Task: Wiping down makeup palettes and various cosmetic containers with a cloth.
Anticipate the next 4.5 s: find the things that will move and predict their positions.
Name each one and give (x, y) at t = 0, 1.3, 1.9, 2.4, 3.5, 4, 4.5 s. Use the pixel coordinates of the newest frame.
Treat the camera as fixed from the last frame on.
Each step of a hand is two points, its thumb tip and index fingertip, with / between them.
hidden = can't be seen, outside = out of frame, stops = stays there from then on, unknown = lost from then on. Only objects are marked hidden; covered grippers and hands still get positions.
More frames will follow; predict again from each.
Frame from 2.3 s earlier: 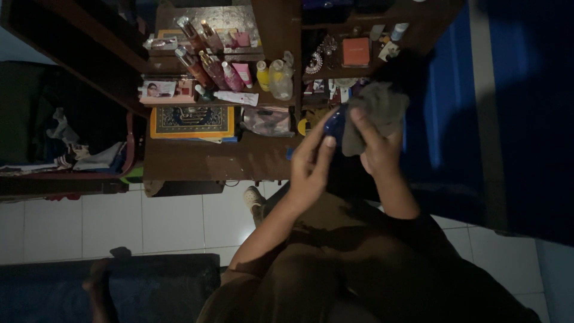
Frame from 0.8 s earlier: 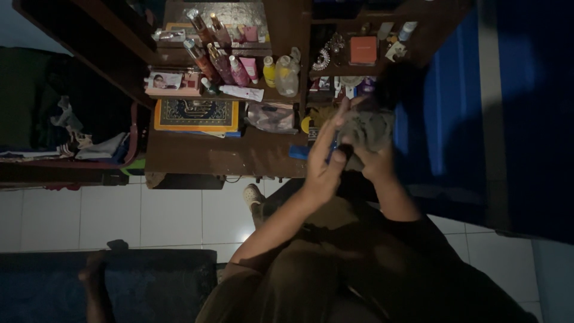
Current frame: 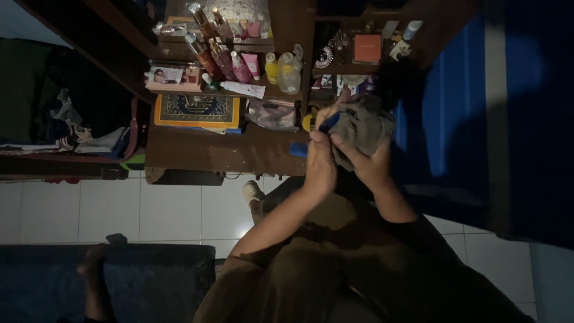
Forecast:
blue plastic cosmetic container: (333, 125) (333, 129) (318, 117) (322, 116) hidden hidden (320, 134)
grey cloth: (362, 130) (379, 110) (339, 132) (337, 145) (342, 148) (346, 153) (348, 143)
left hand: (313, 132)/(339, 108) (305, 116)/(343, 95) (295, 103)/(340, 83) (296, 107)/(333, 78) (314, 122)/(342, 88) (320, 131)/(338, 92) (293, 119)/(332, 102)
right hand: (334, 139)/(348, 112) (361, 109)/(387, 85) (346, 157)/(343, 130) (334, 158)/(337, 140) (337, 146)/(342, 132) (343, 150)/(351, 139) (348, 139)/(352, 125)

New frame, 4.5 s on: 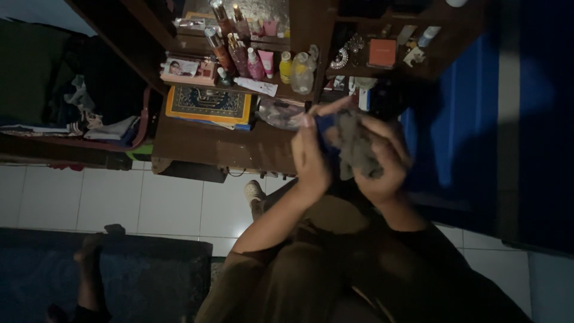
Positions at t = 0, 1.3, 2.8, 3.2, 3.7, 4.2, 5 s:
blue plastic cosmetic container: (330, 135) (343, 125) (349, 130) (363, 132) (339, 111) (333, 109) (322, 105)
grey cloth: (356, 145) (369, 137) (366, 120) (384, 132) (357, 126) (343, 130) (328, 140)
left hand: (304, 118)/(344, 103) (328, 112)/(340, 110) (352, 142)/(347, 113) (354, 141)/(357, 115) (344, 125)/(334, 88) (322, 122)/(342, 101) (298, 103)/(328, 80)
right hand: (357, 142)/(361, 128) (359, 136)/(370, 125) (360, 127)/(371, 102) (388, 107)/(383, 114) (354, 130)/(359, 114) (342, 135)/(345, 114) (330, 146)/(327, 125)

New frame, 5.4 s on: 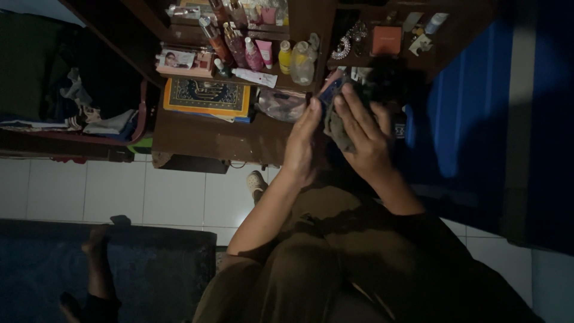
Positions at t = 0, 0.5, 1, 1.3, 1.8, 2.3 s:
blue plastic cosmetic container: (330, 94) (337, 108) (292, 125) (285, 122) (272, 117) (279, 115)
grey cloth: (339, 126) (363, 123) (300, 122) (298, 121) (284, 134) (289, 137)
left hand: (313, 98)/(338, 78) (329, 118)/(330, 104) (287, 123)/(287, 115) (285, 129)/(283, 122) (271, 125)/(273, 123) (276, 125)/(278, 121)
right hand: (333, 124)/(340, 97) (355, 112)/(362, 103) (297, 127)/(292, 102) (292, 108)/(290, 98) (285, 130)/(267, 110) (294, 133)/(273, 114)

